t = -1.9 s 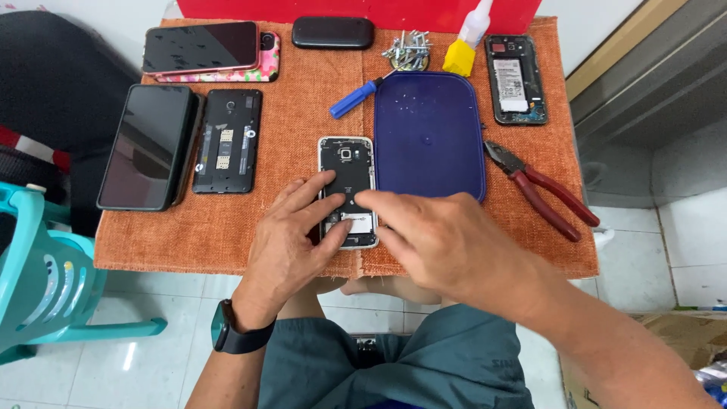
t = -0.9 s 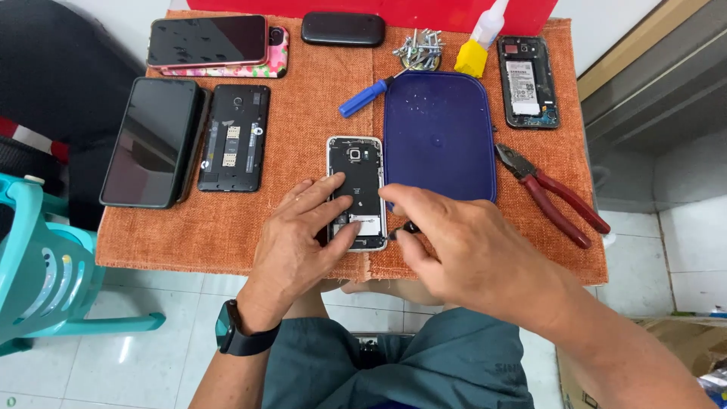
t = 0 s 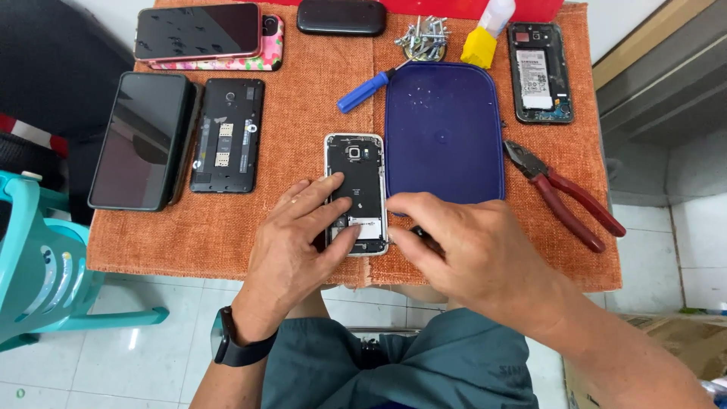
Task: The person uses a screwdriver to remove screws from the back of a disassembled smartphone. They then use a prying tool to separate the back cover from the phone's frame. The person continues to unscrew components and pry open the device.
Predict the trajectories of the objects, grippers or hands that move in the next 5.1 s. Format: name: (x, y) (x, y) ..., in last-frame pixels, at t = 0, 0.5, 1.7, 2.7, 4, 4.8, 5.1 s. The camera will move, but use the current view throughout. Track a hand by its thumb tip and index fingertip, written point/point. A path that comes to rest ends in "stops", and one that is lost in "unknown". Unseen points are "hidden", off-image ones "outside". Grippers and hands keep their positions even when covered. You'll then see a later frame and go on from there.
black precision screwdriver: (420, 232) (422, 230) (432, 215) (434, 230) (427, 228) (421, 233) (419, 235)
left hand: (358, 228)/(350, 200) (355, 228)/(349, 199) (362, 233)/(361, 203) (368, 234)/(364, 208) (368, 240)/(379, 227) stops
right hand: (394, 232)/(389, 208) (409, 225)/(401, 193) (424, 211)/(396, 182) (408, 230)/(384, 193) (417, 224)/(381, 188) (405, 223)/(391, 196) (410, 222)/(374, 195)

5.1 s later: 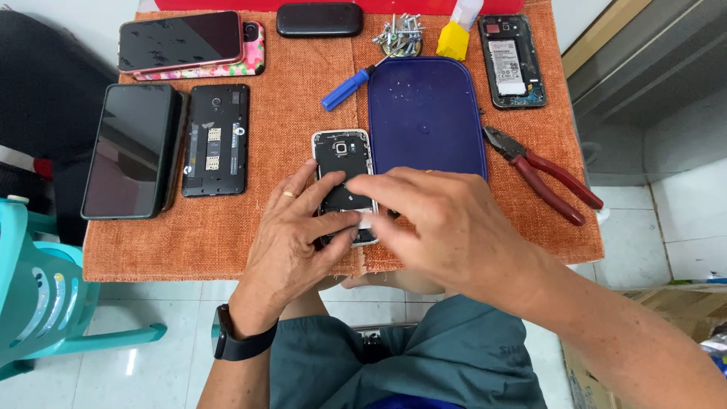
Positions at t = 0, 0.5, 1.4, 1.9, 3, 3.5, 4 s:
black precision screwdriver: (393, 214) (383, 222) (394, 215) (400, 211) (404, 209) (404, 209) (435, 169)
right hand: (385, 203)/(348, 180) (382, 224)/(339, 189) (385, 218)/(340, 183) (387, 202)/(354, 172) (392, 201)/(359, 175) (392, 201)/(361, 175) (430, 161)/(409, 126)

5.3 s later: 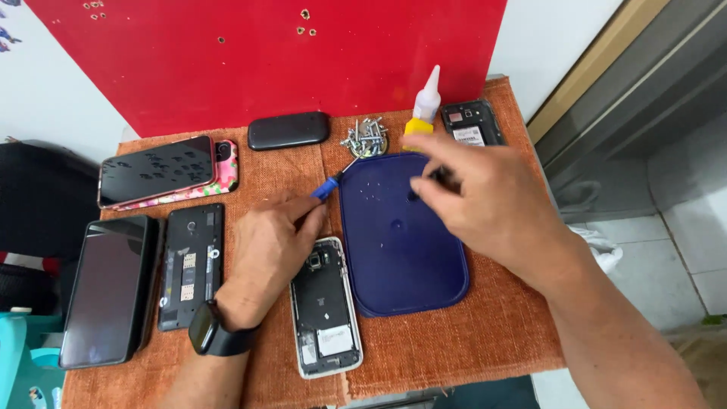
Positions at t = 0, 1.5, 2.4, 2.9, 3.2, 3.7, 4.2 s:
black precision screwdriver: (434, 180) (399, 194) (383, 330) (380, 329) (380, 332) (381, 338) hidden
left hand: (322, 213)/(320, 210) (302, 210)/(303, 193) (295, 328)/(292, 315) stops
right hand: (415, 196)/(394, 150) (395, 182)/(402, 137) (382, 301)/(387, 273) (375, 305)/(381, 276) (376, 308)/(382, 281) (378, 310)/(382, 287) (313, 357)/(285, 327)

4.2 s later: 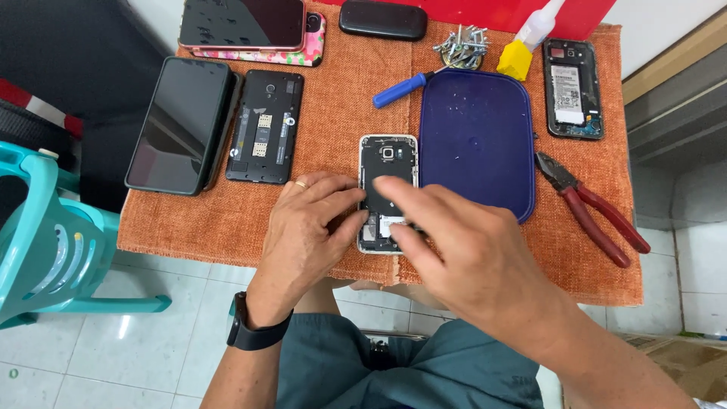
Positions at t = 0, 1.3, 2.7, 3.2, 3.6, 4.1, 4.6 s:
left hand: (364, 210)/(364, 193) (361, 208)/(362, 199) (351, 202)/(359, 191) (362, 212)/(362, 193) (360, 209)/(362, 194) (359, 209)/(363, 193) (368, 217)/(364, 198)
right hand: (398, 220)/(388, 179) (376, 237)/(354, 203) (388, 228)/(359, 209) (374, 230)/(351, 193) (389, 234)/(346, 201) stops

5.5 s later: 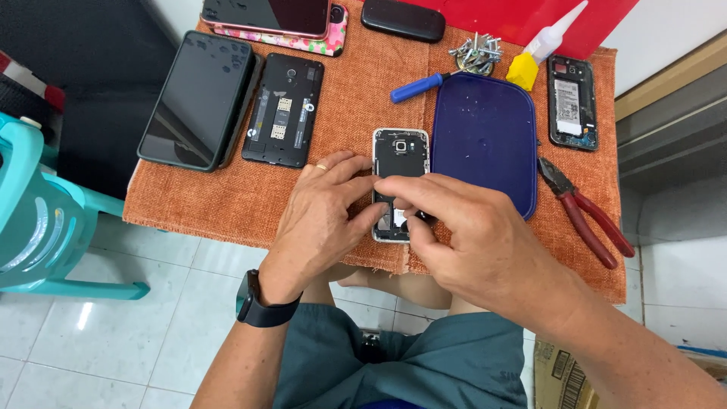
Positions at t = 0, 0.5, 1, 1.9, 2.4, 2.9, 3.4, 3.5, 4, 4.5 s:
black precision screwdriver: (420, 215) (428, 211) (424, 215) (517, 130) (574, 81) (455, 93) (447, 104) (447, 106) (428, 101) (450, 106)
left hand: (385, 206)/(378, 187) (384, 207)/(380, 181) (380, 207)/(380, 183) (445, 176)/(442, 144) (450, 112)/(447, 110) (379, 106)/(377, 110) (376, 130)/(360, 135) (374, 129)/(357, 134) (371, 127)/(367, 137) (372, 128)/(356, 128)
right hand: (412, 216)/(376, 181) (416, 209)/(386, 179) (411, 211)/(379, 182) (505, 128)/(496, 79) (561, 63)/(581, 8) (423, 86)/(417, 44) (423, 93)/(413, 64) (423, 95)/(411, 65) (425, 82)/(422, 53) (421, 92)/(414, 68)

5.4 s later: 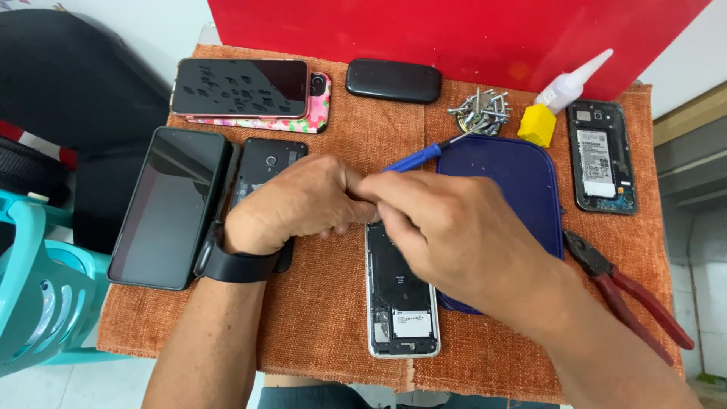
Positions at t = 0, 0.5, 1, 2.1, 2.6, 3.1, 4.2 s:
left hand: (376, 217)/(359, 232) (376, 214)/(349, 233) (352, 224)/(361, 232) (361, 218)/(351, 233) (376, 224)/(342, 231) (375, 224)/(377, 234) (375, 225)/(366, 237)
right hand: (379, 215)/(357, 184) (379, 219)/(348, 185) (389, 226)/(356, 186) (393, 234)/(351, 194) (406, 234)/(356, 182) (397, 218)/(370, 174) (397, 217)/(370, 176)

